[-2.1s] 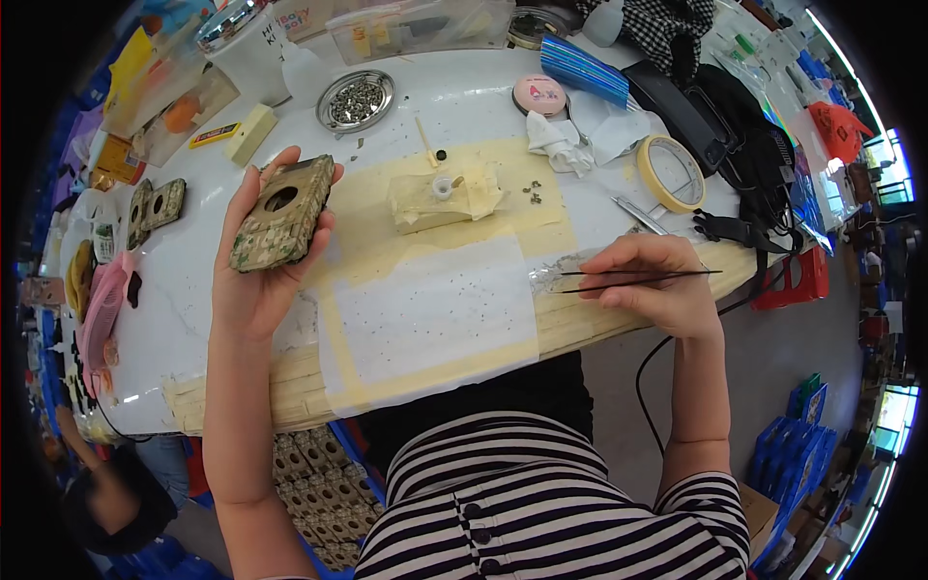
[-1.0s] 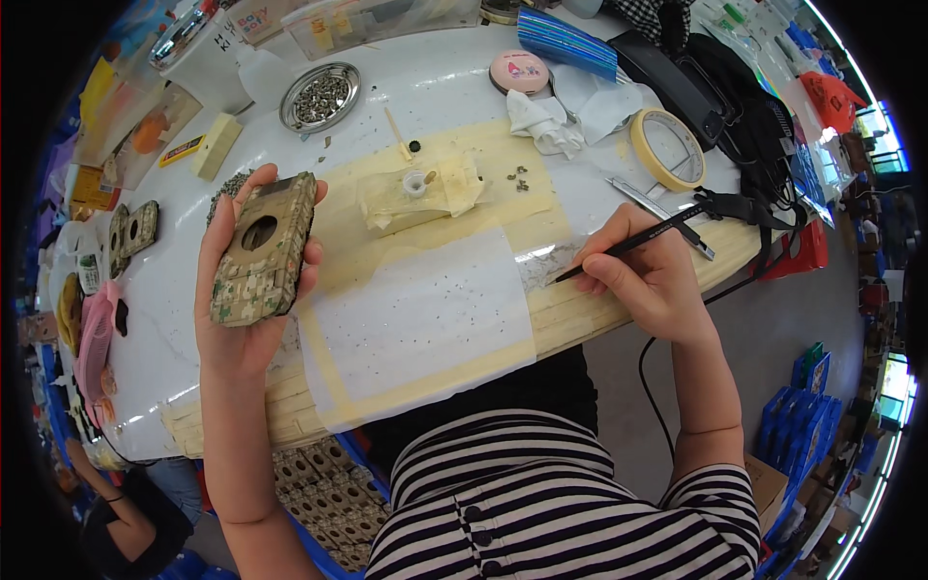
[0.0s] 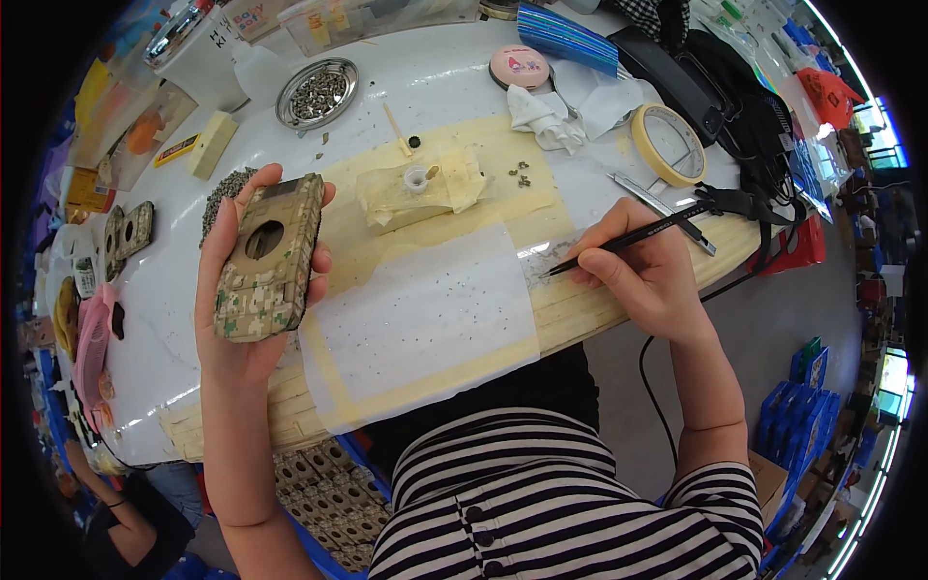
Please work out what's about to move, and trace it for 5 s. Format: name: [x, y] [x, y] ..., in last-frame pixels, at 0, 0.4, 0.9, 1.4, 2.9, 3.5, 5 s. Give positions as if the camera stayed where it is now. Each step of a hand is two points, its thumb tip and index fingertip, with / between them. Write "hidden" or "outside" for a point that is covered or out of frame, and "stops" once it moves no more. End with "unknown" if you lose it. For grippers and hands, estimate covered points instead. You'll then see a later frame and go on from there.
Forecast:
camouflage model tank hull: [270, 258] [270, 258] [273, 259] hidden [275, 261] [274, 264] [343, 363]
black tweezers: [628, 238] [630, 239] [631, 241] [631, 243] [635, 251] [635, 250] [477, 182]

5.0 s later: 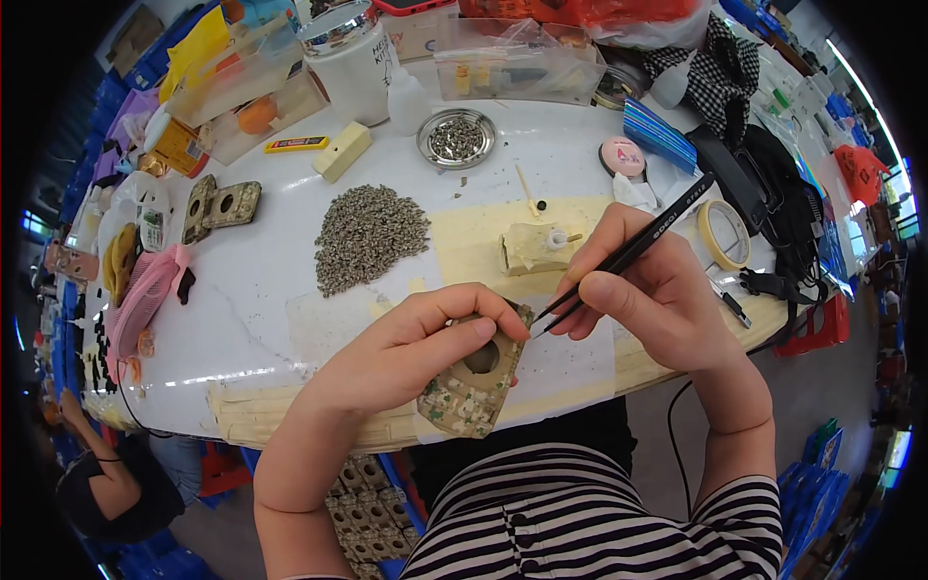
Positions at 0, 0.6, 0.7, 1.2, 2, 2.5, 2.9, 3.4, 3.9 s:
camouflage model tank hull: [474, 373] [474, 379] [474, 376] [476, 364] [477, 364] [476, 364] [478, 353] [435, 289] [442, 292]
black tweezers: [626, 254] [606, 242] [610, 243] [580, 368] [577, 367] [577, 368] [600, 377] [575, 276] [557, 277]
left hand: [496, 325]/[515, 336] [500, 326]/[524, 342] [501, 325]/[525, 340] [490, 306]/[527, 284] [491, 309]/[529, 283] [489, 310]/[527, 284] [479, 291]/[517, 265] [351, 208]/[431, 204] [353, 207]/[435, 210]
right hand: [585, 281]/[584, 279] [560, 274]/[557, 271] [565, 273]/[563, 269] [528, 360]/[558, 340] [523, 358]/[556, 332] [525, 345]/[557, 335] [535, 363]/[561, 334] [485, 329]/[485, 305] [474, 325]/[481, 303]

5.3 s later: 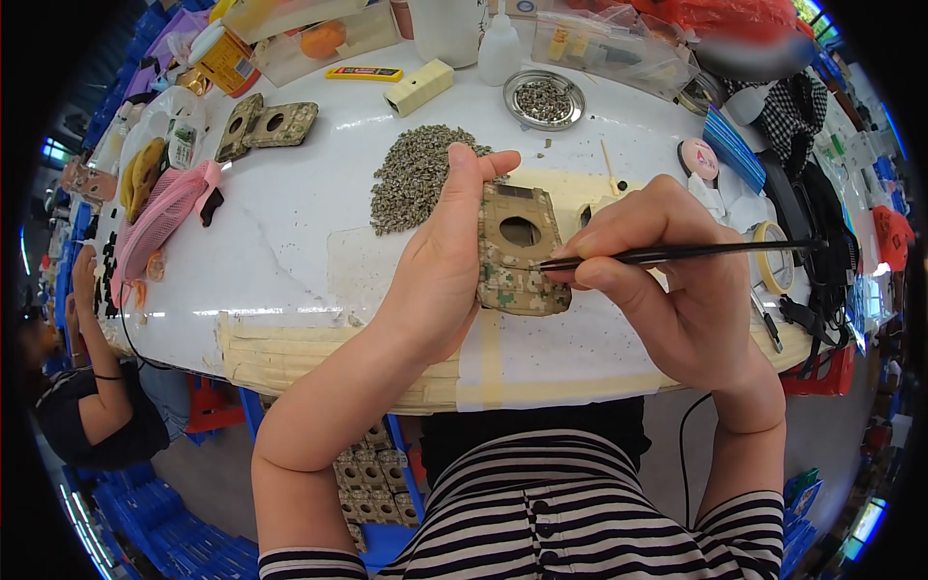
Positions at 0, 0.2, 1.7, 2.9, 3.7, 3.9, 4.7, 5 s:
black tweezers: [673, 252] [673, 254] [721, 293] [647, 352] [645, 353] [651, 349] [743, 283] [711, 271]
right hand: [579, 283]/[590, 262] [578, 284]/[590, 263] [687, 293]/[689, 242] [577, 361]/[572, 308] [574, 363]/[570, 310] [578, 357]/[576, 309] [708, 239]/[715, 220] [672, 233]/[682, 214]

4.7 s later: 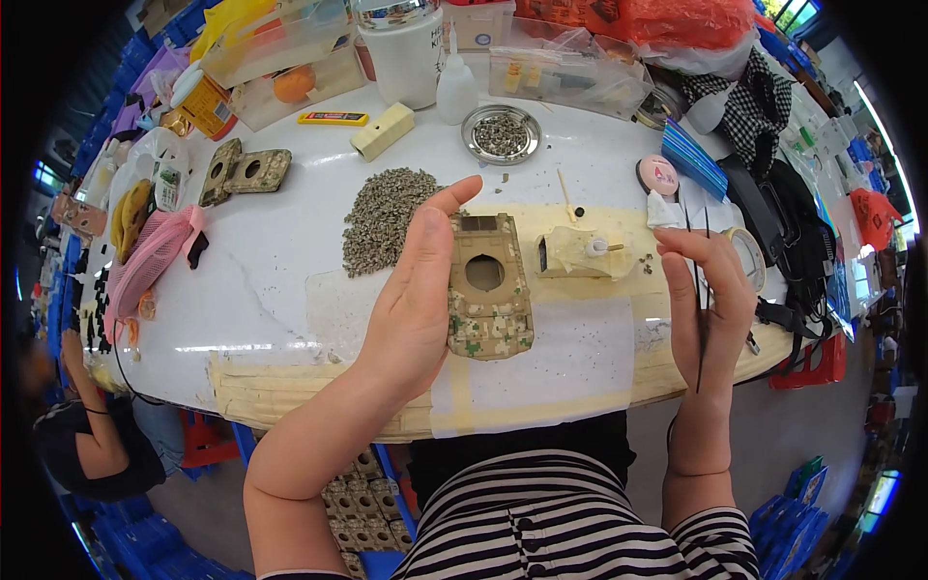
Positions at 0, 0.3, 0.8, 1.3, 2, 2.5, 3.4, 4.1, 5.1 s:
camouflage model tank hull: [487, 287] [490, 288] [492, 292] [493, 293] [491, 297] [485, 293] [474, 287] [465, 283] hidden
black tweezers: [702, 294] [669, 286] [656, 283] [645, 283] [630, 305] [623, 308] [666, 293] [672, 370] [669, 346]
left hand: [432, 205]/[475, 187] [441, 211]/[475, 183] [439, 209]/[487, 197] stops
right hand: [663, 255]/[669, 236] [628, 253]/[636, 234] [613, 256]/[622, 232] [605, 253]/[615, 240] [563, 305]/[576, 290] [554, 304]/[565, 293] [619, 271]/[643, 220] [635, 370]/[635, 364] [632, 350]/[632, 356]

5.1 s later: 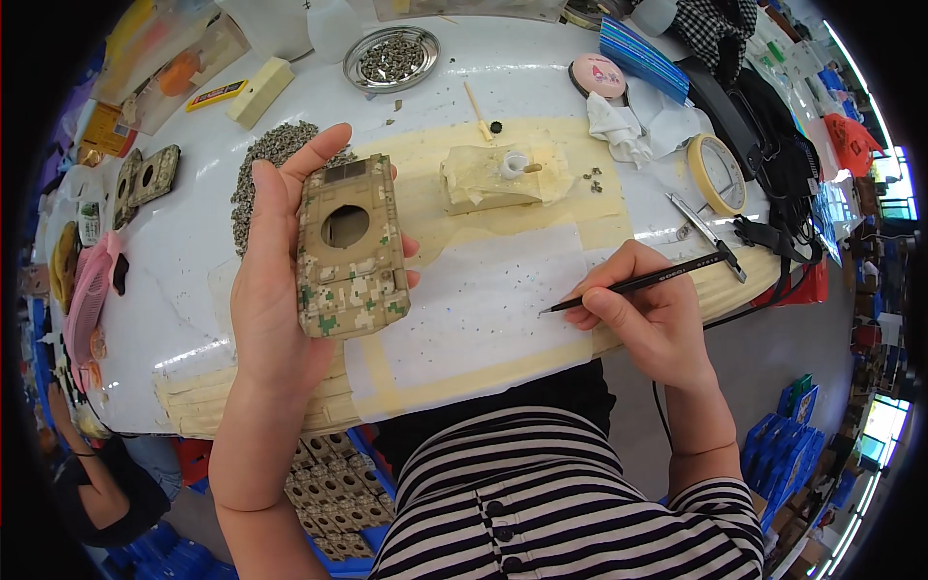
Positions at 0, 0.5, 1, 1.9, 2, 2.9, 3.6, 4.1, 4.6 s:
camouflage model tank hull: hidden [352, 247] [353, 248] [369, 247] stops
black tweezers: [635, 283] hidden hidden [600, 209] [570, 190] [523, 209] [530, 220] [526, 225] [541, 227]

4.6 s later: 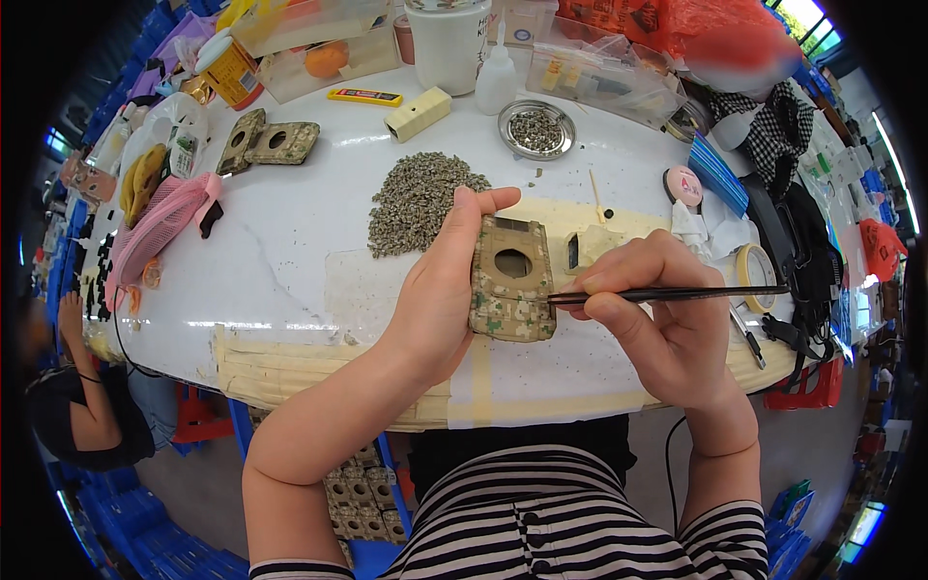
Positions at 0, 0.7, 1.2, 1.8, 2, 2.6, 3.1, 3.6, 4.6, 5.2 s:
camouflage model tank hull: [512, 278] [510, 278] [511, 279] [512, 279] [511, 278] [512, 279] [512, 278] [511, 278] [506, 275] [492, 261]
black tweezers: [663, 294] [664, 305] [662, 305] [660, 308] [660, 307] [660, 307] [661, 307] [659, 307] [655, 313] [682, 286]

